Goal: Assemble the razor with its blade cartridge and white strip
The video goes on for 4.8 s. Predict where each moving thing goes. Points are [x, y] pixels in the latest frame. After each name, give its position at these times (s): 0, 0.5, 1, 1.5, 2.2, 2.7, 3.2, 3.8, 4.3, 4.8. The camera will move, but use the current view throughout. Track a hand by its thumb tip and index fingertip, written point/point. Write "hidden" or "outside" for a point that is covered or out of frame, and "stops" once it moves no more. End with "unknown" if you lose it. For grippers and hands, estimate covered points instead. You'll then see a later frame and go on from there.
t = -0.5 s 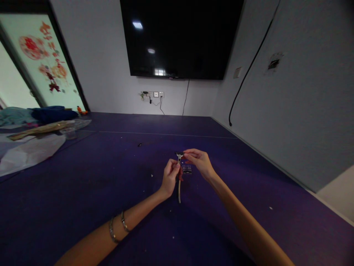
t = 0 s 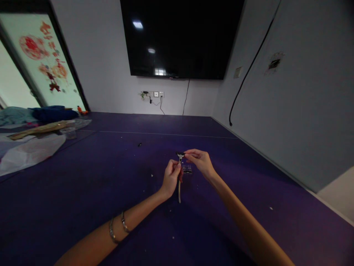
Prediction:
black and silver razor: [180, 163] [180, 163] [174, 161] [175, 163] [172, 179] stops
small black blade cartridge: [139, 145] [139, 145] [139, 145] [139, 145] [139, 145] [139, 145] [139, 145] [139, 144] [158, 145] [184, 163]
left hand: [181, 164]/[179, 167] [181, 163]/[180, 167] [177, 154]/[179, 153] [177, 158]/[180, 161] [132, 162]/[136, 164] [130, 150]/[130, 149] [137, 147]/[135, 147] [139, 146]/[139, 148] [157, 147]/[158, 147] [181, 163]/[182, 163]
right hand: [185, 156]/[184, 154] [186, 155]/[185, 153] [180, 158]/[181, 161] [175, 167]/[177, 175] [172, 179]/[173, 180] [186, 170]/[190, 178] [201, 175]/[204, 183] [201, 175]/[205, 183] [201, 173]/[205, 182] [201, 172]/[203, 181]

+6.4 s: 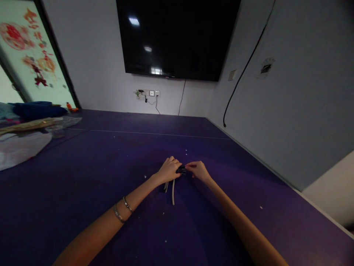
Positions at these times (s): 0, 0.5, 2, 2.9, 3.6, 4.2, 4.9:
black and silver razor: [166, 186] [166, 186] [166, 186] [167, 182] [166, 176] [177, 176] [233, 181]
left hand: [182, 173]/[183, 167] [181, 174]/[181, 171] [182, 175]/[183, 171] [169, 178]/[166, 178] [167, 180]/[163, 184] [177, 178]/[174, 178] [175, 181]/[170, 184]
right hand: [186, 167]/[185, 167] [185, 168]/[184, 168] [188, 167]/[186, 167] [189, 166]/[188, 167] [192, 162]/[192, 161] [177, 170]/[178, 170] [228, 175]/[229, 178]

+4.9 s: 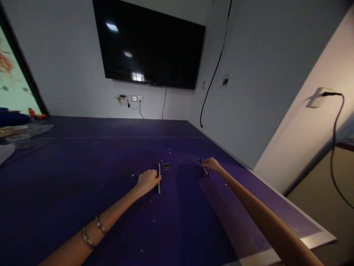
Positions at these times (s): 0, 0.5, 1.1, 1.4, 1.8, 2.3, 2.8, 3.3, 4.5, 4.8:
long white strip: [159, 178] [160, 178] [175, 172] [181, 172] [215, 164] [215, 169] [215, 170] [208, 166] stops
clear blade cartridge tray: [166, 167] [166, 167] [166, 167] [166, 167] [167, 166] [166, 166] [166, 165] [182, 170] [217, 167] [218, 166]
left hand: [161, 176]/[156, 180] [160, 179]/[157, 181] [174, 175]/[171, 177] [182, 176]/[178, 176] [170, 168]/[168, 161] [167, 170]/[165, 161] [167, 169]/[166, 160] [182, 176]/[182, 163] [167, 173]/[166, 169] [167, 173]/[166, 170]
right hand: [204, 166]/[204, 168] [207, 168]/[207, 171] [175, 167]/[176, 166] [180, 167]/[181, 165] [211, 159]/[210, 160] [210, 166]/[211, 168] [208, 161]/[209, 163] [186, 179]/[180, 167] [223, 170]/[216, 166] [223, 170]/[215, 164]

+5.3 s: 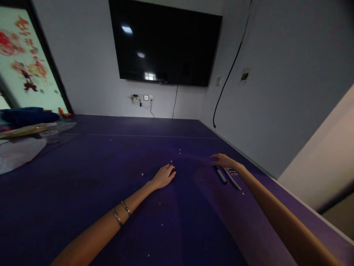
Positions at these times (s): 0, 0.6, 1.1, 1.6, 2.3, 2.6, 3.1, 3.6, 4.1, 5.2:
black and silver razor: [220, 174] [220, 174] [220, 174] [220, 174] [220, 174] [220, 174] [220, 173] [197, 161] [175, 164] [159, 171]
left hand: [176, 173]/[176, 169] [145, 165]/[144, 162] [144, 169]/[143, 164] [143, 169]/[143, 164] [143, 168]/[142, 163] [143, 168]/[142, 163] [143, 169]/[142, 163] [172, 168]/[173, 167] [179, 160]/[179, 168] [162, 165]/[162, 167]
right hand: [214, 163]/[210, 158] [184, 171]/[183, 165] [184, 173]/[184, 168] [184, 173]/[183, 168] [221, 168]/[219, 166] [222, 173]/[221, 173] [223, 177]/[221, 177] [201, 164]/[200, 166] [183, 169]/[180, 169] [218, 176]/[216, 177]

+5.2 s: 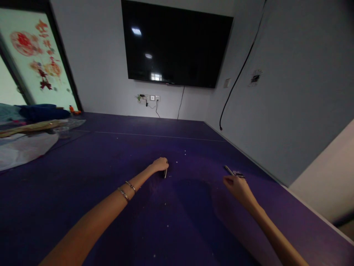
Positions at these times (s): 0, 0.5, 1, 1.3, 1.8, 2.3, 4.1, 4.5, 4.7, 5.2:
long white strip: [230, 171] [230, 171] [234, 178] [204, 173] [178, 173] [175, 172] stops
clear blade cartridge tray: [240, 174] [240, 174] [240, 174] [240, 174] [240, 174] [240, 174] [240, 175] [240, 174] [233, 171] [196, 167]
left hand: [167, 165]/[167, 167] [170, 167]/[165, 169] [168, 170]/[165, 172] [168, 170]/[165, 172] [169, 170]/[166, 172] [169, 170]/[166, 171] [153, 159]/[152, 164] stops
right hand: [225, 180]/[222, 181] [240, 179]/[244, 184] [232, 179]/[235, 185] [202, 173]/[204, 179] [178, 172]/[180, 175] [174, 172]/[177, 173] [246, 180]/[237, 173] [245, 177]/[239, 171] [239, 176]/[231, 169] [201, 172]/[196, 165]

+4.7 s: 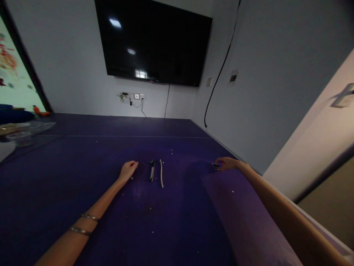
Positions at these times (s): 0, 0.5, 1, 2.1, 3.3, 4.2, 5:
clear blade cartridge tray: [217, 166] [183, 167] [169, 170] stops
left hand: [138, 163]/[137, 169] [138, 163]/[138, 169] [138, 164]/[138, 170] [137, 163]/[137, 169] [135, 167]/[133, 162] [146, 168]/[143, 171] [153, 162]/[151, 167]
right hand: [222, 170]/[215, 165] [187, 170]/[182, 164] [173, 173]/[169, 167] [174, 171]/[172, 163] [189, 167]/[189, 162] stops

